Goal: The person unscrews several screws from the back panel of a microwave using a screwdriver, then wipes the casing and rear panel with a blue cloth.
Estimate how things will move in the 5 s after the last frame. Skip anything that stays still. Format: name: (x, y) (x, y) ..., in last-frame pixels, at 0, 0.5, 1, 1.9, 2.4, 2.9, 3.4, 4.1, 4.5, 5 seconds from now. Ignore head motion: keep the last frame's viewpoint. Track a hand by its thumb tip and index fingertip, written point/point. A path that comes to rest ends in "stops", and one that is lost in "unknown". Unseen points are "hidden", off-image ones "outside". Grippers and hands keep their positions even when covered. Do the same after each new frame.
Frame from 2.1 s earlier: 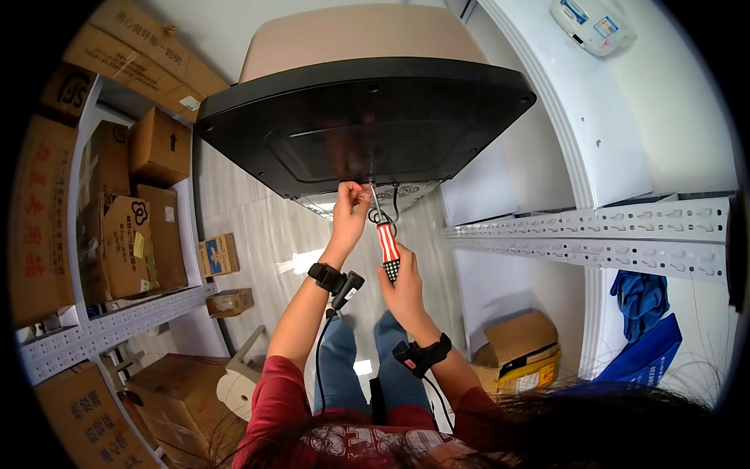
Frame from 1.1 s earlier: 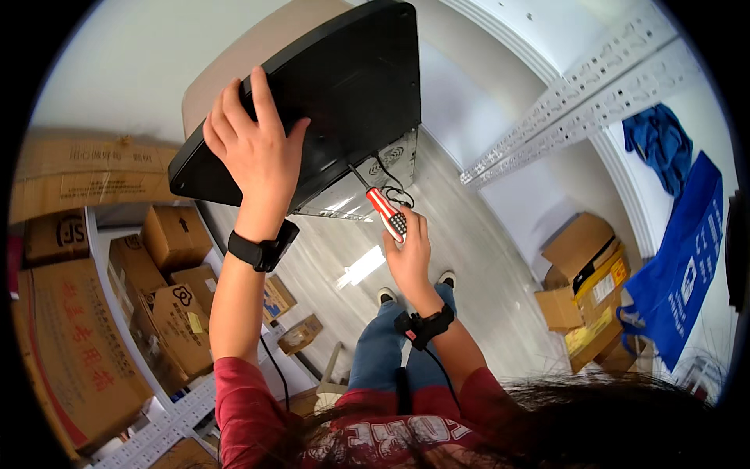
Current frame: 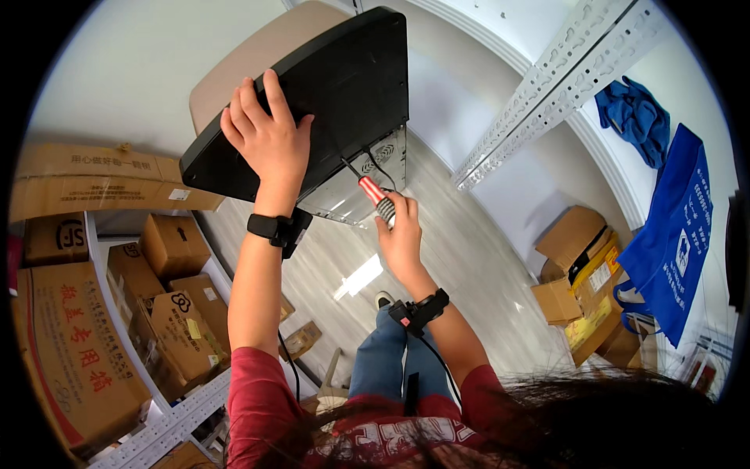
right hand: (376, 216)/(392, 195) (384, 204)/(399, 196) (380, 214)/(396, 198) (382, 206)/(398, 196) (382, 208)/(398, 196) (377, 212)/(394, 198) (377, 211)/(393, 201) (383, 207)/(395, 208) (377, 204)/(392, 198) (389, 190)/(403, 189)

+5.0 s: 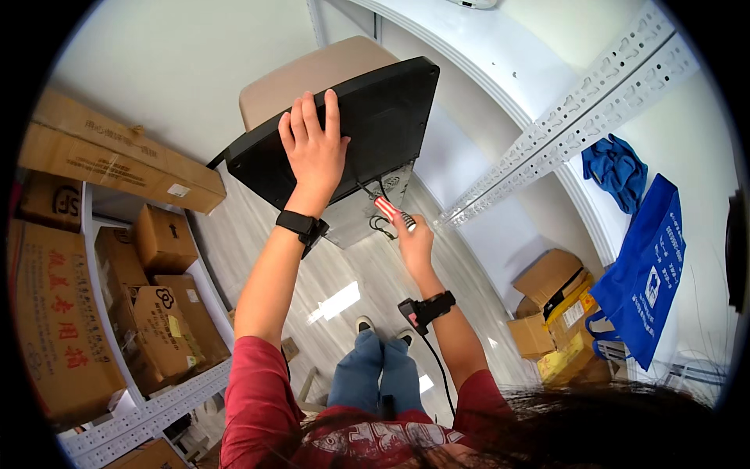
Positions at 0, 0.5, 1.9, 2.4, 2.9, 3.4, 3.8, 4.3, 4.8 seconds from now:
screwdriver with stars-and-stripes handle: (386, 208) (384, 211) (496, 173) (511, 108) (508, 105) (510, 109) (507, 112) (509, 112) (500, 110)
left hand: (342, 138)/(333, 92) (342, 137)/(334, 91) (408, 127)/(401, 91) (494, 85)/(491, 83) (507, 87)/(501, 83) (499, 86)/(503, 81) (494, 84)/(498, 77) (509, 86)/(509, 85) (490, 69)/(490, 68)
right hand: (394, 217)/(405, 218) (392, 220)/(399, 229) (486, 186)/(492, 188) (496, 110)/(506, 117) (495, 110)/(506, 115) (495, 111)/(505, 118) (492, 115)/(503, 120) (493, 116)/(503, 120) (493, 125)/(506, 123)

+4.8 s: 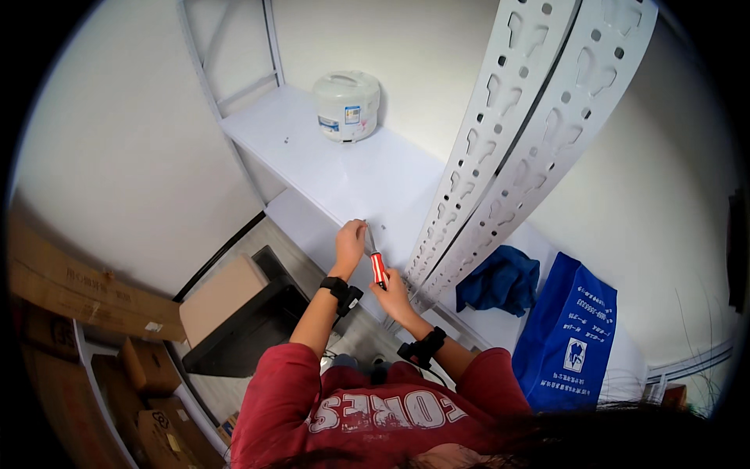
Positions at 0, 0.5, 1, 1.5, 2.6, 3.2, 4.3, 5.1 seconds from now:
screwdriver with stars-and-stripes handle: (377, 265) (374, 296) (357, 365) (362, 397) (402, 400) (403, 402) (344, 352) (326, 316)
small metal screw: (366, 223) (353, 248) (332, 319) (331, 355) (369, 378) (366, 377) (312, 314) (292, 282)
left hand: (364, 226)/(364, 224) (346, 251)/(351, 245) (327, 320)/(330, 315) (325, 357)/(328, 350) (367, 380)/(367, 376) (364, 379)/(366, 373) (312, 325)/(301, 314) (291, 295)/(282, 288)
right hand: (371, 283)/(385, 274) (372, 315)/(382, 301) (356, 382)/(366, 367) (364, 415)/(371, 399) (408, 415)/(410, 403) (409, 413)/(411, 401) (346, 371)/(354, 355) (329, 333)/(334, 316)

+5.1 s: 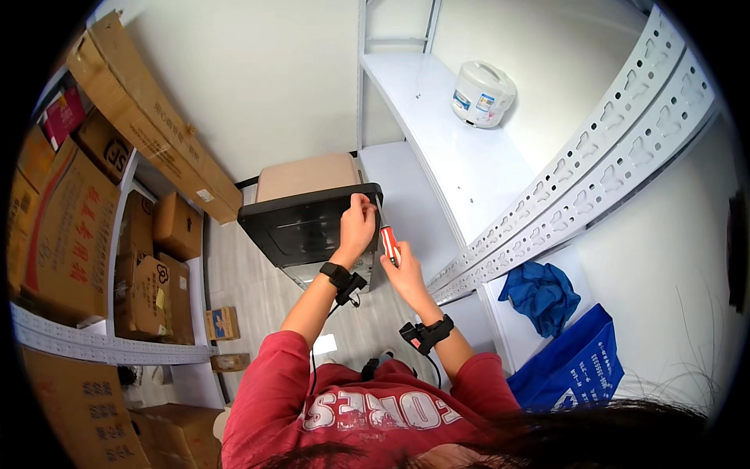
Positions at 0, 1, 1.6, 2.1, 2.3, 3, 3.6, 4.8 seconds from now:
screwdriver with stars-and-stripes handle: (389, 240) (394, 220) (393, 223) (391, 220) (394, 221) (395, 219) (395, 231) (393, 239)
left hand: (369, 208)/(365, 198) (369, 194)/(371, 177) (370, 195)/(372, 178) (370, 197)/(373, 178) (370, 196)/(373, 177) (371, 198)/(374, 178) (370, 206)/(372, 188) (372, 207)/(373, 194)
right hand: (383, 256)/(396, 245) (396, 233)/(414, 230) (391, 238)/(403, 227) (394, 245)/(410, 229) (399, 243)/(414, 227) (392, 236)/(412, 232) (390, 251)/(406, 249) (388, 265)/(410, 250)

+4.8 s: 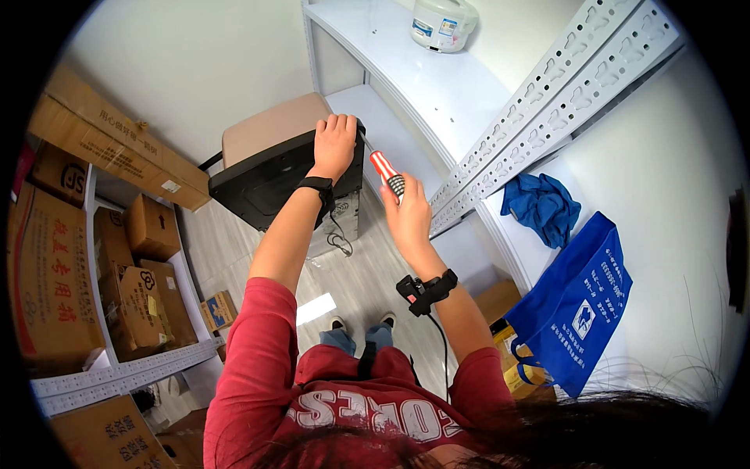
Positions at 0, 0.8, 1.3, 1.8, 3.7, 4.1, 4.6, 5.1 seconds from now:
screwdriver with stars-and-stripes handle: (382, 165) (379, 164) (377, 155) (373, 150) (377, 161) (380, 161) (388, 174) (416, 172)
left hand: (351, 140)/(350, 126) (349, 143)/(349, 122) (347, 138)/(347, 114) (346, 133)/(344, 117) (349, 140)/(350, 115) (351, 141)/(351, 116) (348, 138)/(348, 114) (387, 142)/(388, 126)
right hand: (382, 194)/(403, 173) (375, 190)/(398, 175) (382, 175)/(398, 167) (372, 164)/(390, 161) (387, 169)/(394, 187) (382, 174)/(401, 173) (414, 180)/(414, 184) (406, 188)/(409, 184)

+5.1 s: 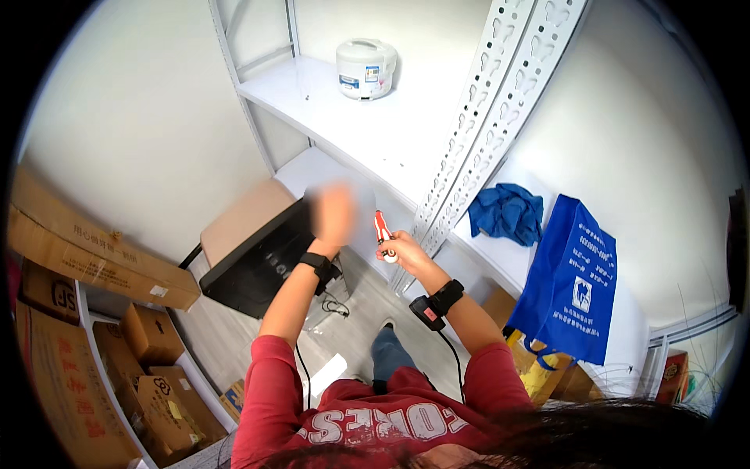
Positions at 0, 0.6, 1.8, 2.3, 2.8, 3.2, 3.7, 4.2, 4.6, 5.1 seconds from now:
screwdriver with stars-and-stripes handle: (382, 226) (399, 172) (391, 231) (385, 270) (385, 273) (387, 271) (387, 269) (392, 271) (393, 271) (384, 276)
small metal screw: hidden hidden (370, 184) (348, 227) (348, 232) (351, 231) (350, 231) (352, 233) (353, 234) (346, 245)
left hand: (347, 206)/(343, 191) (375, 173)/(374, 166) (362, 189)/(366, 181) (342, 228)/(345, 221) (341, 232)/(346, 227) (344, 229)/(349, 224) (345, 230)/(349, 225) (347, 232)/(351, 229) (348, 235)/(353, 230) (344, 252)/(345, 242)
right hand: (378, 244)/(379, 239) (389, 186)/(398, 179) (389, 257)/(396, 238) (392, 295)/(394, 272) (391, 300)/(394, 275) (394, 297)/(396, 274) (392, 291)/(392, 275) (398, 293)/(399, 274) (399, 293)/(400, 275) (391, 297)/(394, 284)

